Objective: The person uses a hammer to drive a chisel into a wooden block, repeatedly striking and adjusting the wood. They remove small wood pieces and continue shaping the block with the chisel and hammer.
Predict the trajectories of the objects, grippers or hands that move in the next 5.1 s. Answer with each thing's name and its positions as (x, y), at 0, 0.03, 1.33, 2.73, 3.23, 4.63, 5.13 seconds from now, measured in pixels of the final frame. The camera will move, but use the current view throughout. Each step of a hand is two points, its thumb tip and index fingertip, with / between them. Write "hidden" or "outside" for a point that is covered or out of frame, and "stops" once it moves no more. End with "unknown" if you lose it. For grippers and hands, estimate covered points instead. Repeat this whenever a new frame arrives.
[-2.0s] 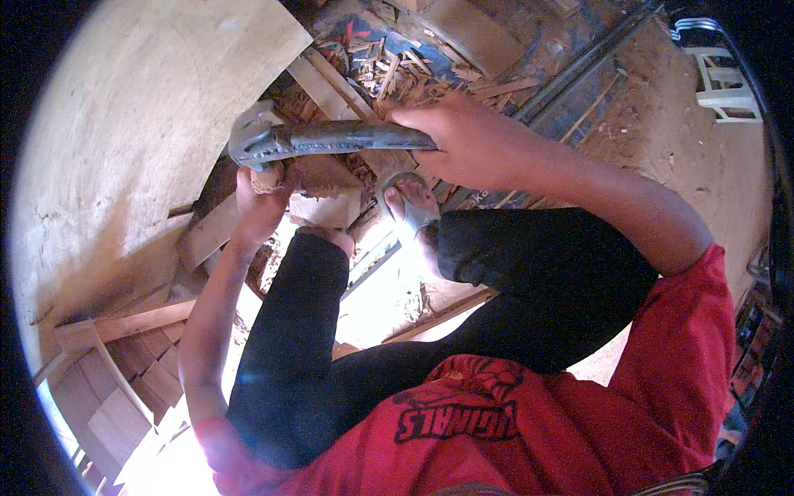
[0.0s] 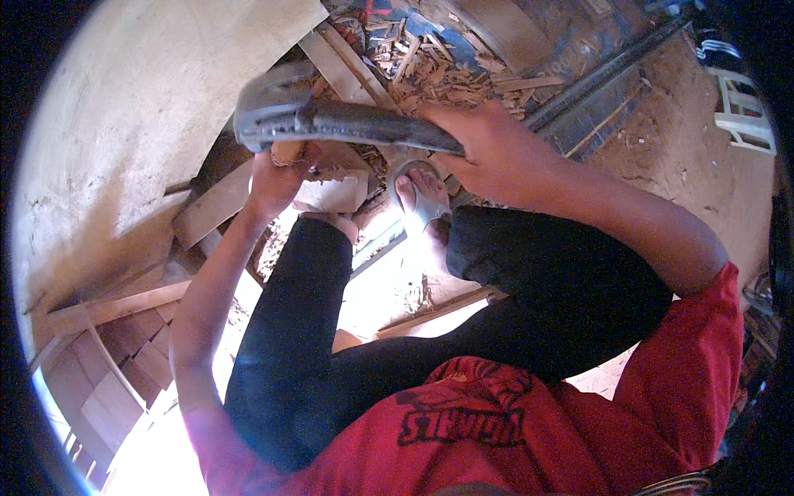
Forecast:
metal claw hammer: (347, 123) (348, 130) (345, 131) (444, 117) stops
wooden-handled chisel: (288, 156) (288, 158) (285, 154) (287, 248) (312, 258) (387, 149) hidden
chiseled wooden block: (333, 181) (333, 181) (333, 181) (333, 181) (333, 181) (328, 156) (329, 159)
left hand: (317, 151)/(312, 143) (319, 152)/(314, 145) (320, 140)/(316, 132) (306, 245)/(296, 226) (258, 229)/(261, 204) (276, 168)/(295, 157) (277, 171)/(297, 157)
right hand: (443, 156)/(418, 115) (443, 156)/(418, 115) (431, 152)/(406, 117) (386, 172)/(382, 154) (292, 249)/(295, 248) (390, 156)/(404, 131) (354, 183)/(342, 163)

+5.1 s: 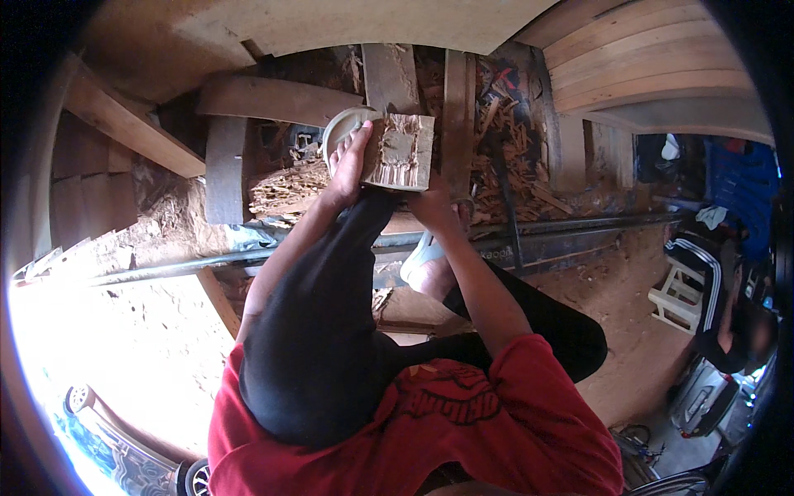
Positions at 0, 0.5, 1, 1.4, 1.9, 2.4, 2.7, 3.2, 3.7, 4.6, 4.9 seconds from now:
chiseled wooden block: (398, 151) (404, 144) (402, 155) (408, 158) (399, 161) (398, 162) (403, 163) (403, 162) (404, 162) (409, 162) (417, 165)
left hand: (361, 125)/(370, 127) (375, 141)/(372, 123) (383, 149)/(393, 127) (386, 140)/(370, 130) (375, 140)/(375, 129) (395, 145)/(389, 138) (400, 147)/(387, 138) (398, 145)/(387, 138) (403, 143)/(389, 140) stops
right hand: (403, 184)/(407, 163) (390, 156)/(390, 139) (407, 144)/(408, 138) (496, 69)/(495, 65) (415, 148)/(411, 131) (407, 146)/(410, 142) (413, 147)/(416, 143) (415, 151)/(420, 144) (418, 148)/(421, 142) (418, 147)/(424, 144) (439, 132)/(445, 130)

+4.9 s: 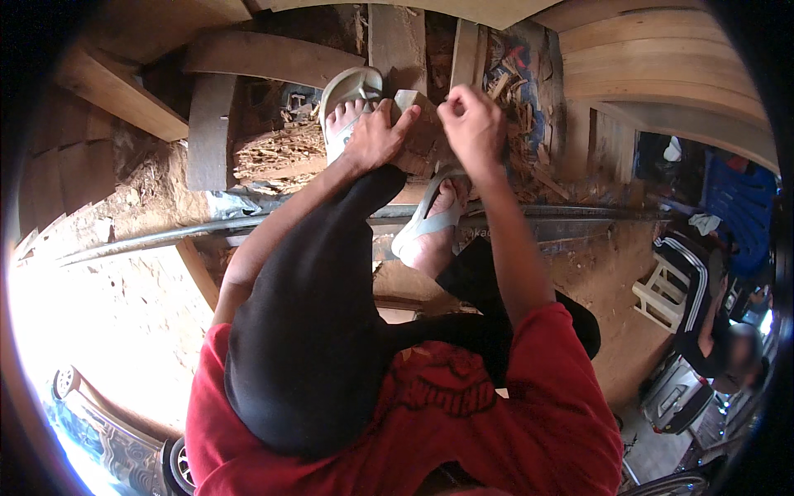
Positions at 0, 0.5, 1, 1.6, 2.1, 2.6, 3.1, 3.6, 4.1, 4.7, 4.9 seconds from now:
wooden-handled chisel: hidden hidden hidden (418, 145) (509, 107) (482, 103) (477, 109) (473, 109) (462, 101) (483, 100) (473, 96)
chiseled wooden block: (419, 134) (404, 135) (397, 124) (383, 124) (406, 137) (413, 140) (456, 148) (411, 143) (427, 146) stops
left hand: (412, 113)/(386, 109) (382, 95)/(374, 102) (393, 119)/(379, 96) (375, 121)/(361, 88) (411, 116)/(378, 106) (404, 130)/(415, 97) (462, 116)/(469, 72) (385, 159)/(418, 100) (462, 131)/(478, 67) (468, 115)/(482, 95) (458, 119)/(473, 100)
right hand: (448, 101)/(456, 100) (463, 112)/(462, 92) (445, 123)/(438, 118) (416, 145)/(427, 133) (504, 115)/(525, 91) (474, 114)/(488, 81) (474, 122)/(490, 93) (467, 120)/(484, 89) (456, 116)/(472, 93) (483, 115)/(500, 99) (481, 119)/(496, 100)

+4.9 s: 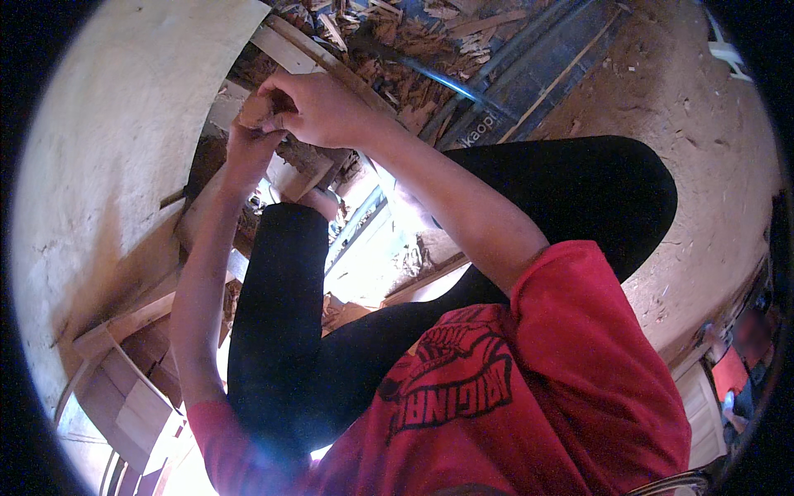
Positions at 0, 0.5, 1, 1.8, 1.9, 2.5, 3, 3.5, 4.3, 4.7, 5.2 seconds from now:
metal claw hammer: (428, 73) (404, 60) (404, 55) (266, 97) (260, 105) (260, 124) (293, 125) (309, 108) (305, 107) (305, 106) (312, 83)
wooden-handled chisel: (258, 114) (262, 115) (263, 115) (263, 122) (259, 118) (240, 130) (258, 134) (265, 129) (253, 119) (255, 116) (261, 108)
left hand: (287, 124)/(284, 95) (294, 106)/(287, 108) (290, 105)/(287, 110) (288, 111)/(284, 113) (283, 108)/(279, 104) (263, 112)/(261, 107) (281, 119)/(275, 120) (294, 122)/(284, 121) (283, 102)/(277, 96) (282, 103)/(278, 100) (284, 102)/(280, 107)
right hand: (267, 126)/(261, 98) (420, 69)/(421, 49) (425, 71)/(430, 49) (360, 116)/(383, 95) (347, 120)/(366, 96) (333, 137)/(351, 121) (352, 148)/(375, 132) (369, 137)/(388, 120) (367, 133)/(382, 116) (368, 131)/(392, 120) (377, 127)/(398, 116)

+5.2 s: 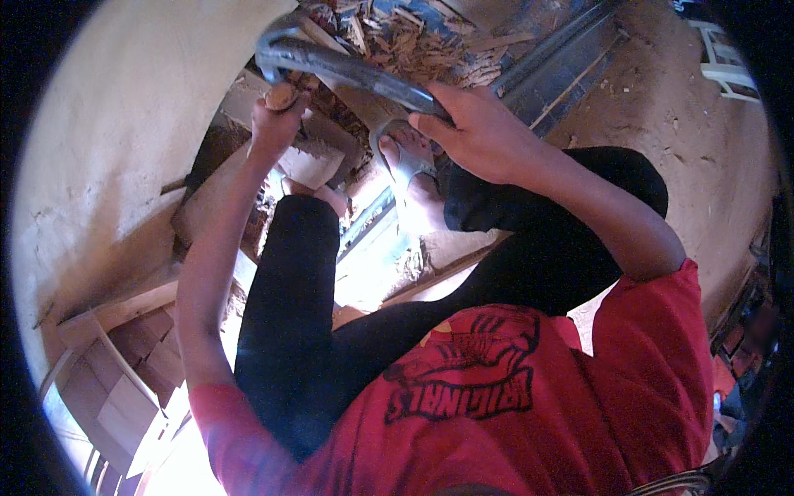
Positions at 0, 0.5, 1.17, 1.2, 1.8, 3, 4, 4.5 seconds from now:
metal claw hammer: (354, 74) (355, 96) (332, 70) (324, 66) (379, 96) (402, 97) stops
wooden-handled chisel: (282, 99) (272, 105) (275, 113) (276, 110) (268, 114) (207, 188) (217, 175) (218, 172)
left hand: (306, 95)/(300, 101) (299, 97)/(293, 102) (303, 112)/(297, 115) (303, 110)/(296, 113) (290, 106)/(288, 112) (216, 174)/(217, 169) (228, 163)/(230, 158) (229, 160)/(232, 158)
right hand: (412, 123)/(429, 116) (407, 136)/(427, 124) (399, 127)/(420, 125) (398, 127)/(419, 124) (419, 120)/(432, 110) (368, 150)/(332, 134) (343, 111)/(332, 87) (366, 154)/(308, 115)

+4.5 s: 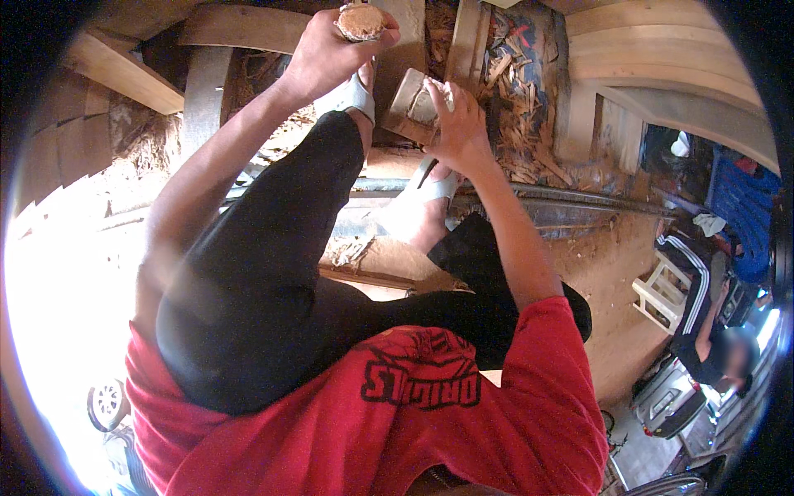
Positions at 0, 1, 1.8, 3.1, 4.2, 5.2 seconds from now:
wooden-handled chisel: (361, 27) (398, 49) (400, 41) (381, 45) (386, 52) (382, 23)
left hand: (388, 36)/(385, 35) (434, 54)/(437, 51) (435, 40)/(433, 35) (410, 28)/(411, 30) (416, 49)/(413, 49) (421, 15)/(414, 15)
right hand: (423, 146)/(433, 79) (428, 148)/(446, 82) (442, 135)/(445, 72) (416, 146)/(445, 80) (419, 137)/(451, 81) (423, 139)/(436, 113)

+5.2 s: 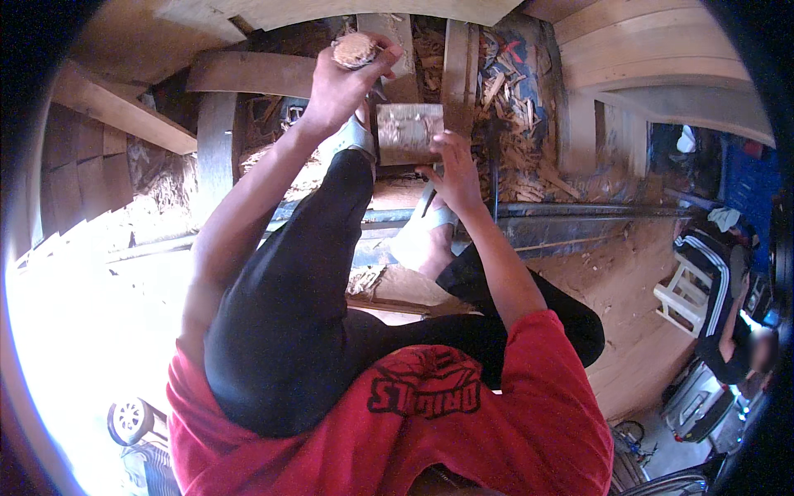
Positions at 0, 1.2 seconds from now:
wooden-handled chisel: (362, 64) (384, 86)
left hand: (397, 53)/(392, 52) (416, 81)/(413, 82)

